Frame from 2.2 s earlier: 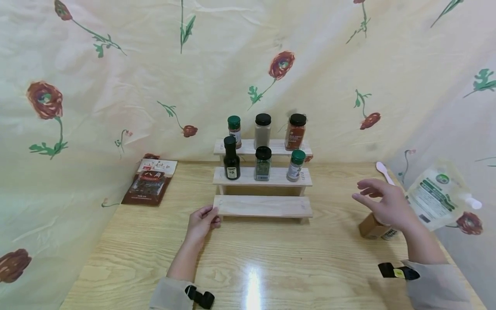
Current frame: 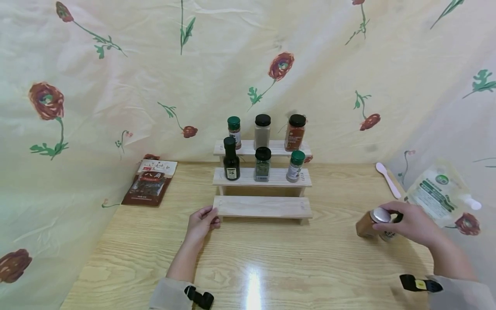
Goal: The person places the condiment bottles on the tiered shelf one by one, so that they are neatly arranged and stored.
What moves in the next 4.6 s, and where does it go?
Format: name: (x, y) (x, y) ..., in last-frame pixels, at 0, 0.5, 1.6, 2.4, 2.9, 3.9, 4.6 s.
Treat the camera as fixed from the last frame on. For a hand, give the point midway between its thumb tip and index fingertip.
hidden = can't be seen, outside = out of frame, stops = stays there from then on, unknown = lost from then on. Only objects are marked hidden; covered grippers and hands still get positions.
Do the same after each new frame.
glass jar of brown spice with silver lid: (372, 223) (358, 215) (318, 201) (292, 199) (281, 196) (257, 195) (245, 194)
right hand: (382, 219) (369, 211) (327, 197) (298, 195) (286, 194) (260, 192) (247, 191)

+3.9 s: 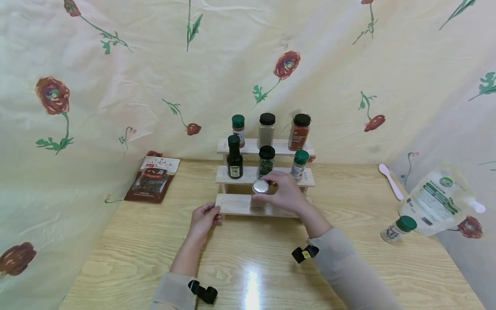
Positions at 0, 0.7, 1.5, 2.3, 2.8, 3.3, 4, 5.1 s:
glass jar of brown spice with silver lid: (260, 194) (247, 193) stops
right hand: (264, 191) (250, 190) (263, 191) (307, 189) (327, 191) (349, 196) (397, 201) (414, 213)

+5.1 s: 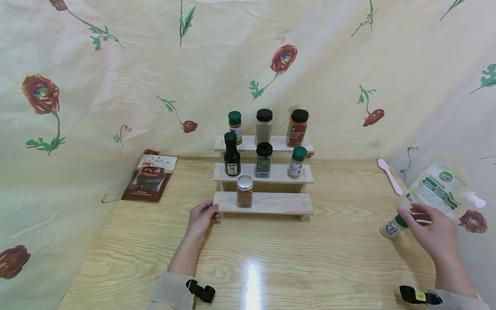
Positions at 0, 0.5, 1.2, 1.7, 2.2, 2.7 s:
small green-capped spice bottle with white label: (396, 226) (399, 224) (375, 214) (341, 205) (326, 197) (306, 195)
right hand: (413, 208) (408, 219) (384, 208) (349, 201) (334, 193) (314, 190)

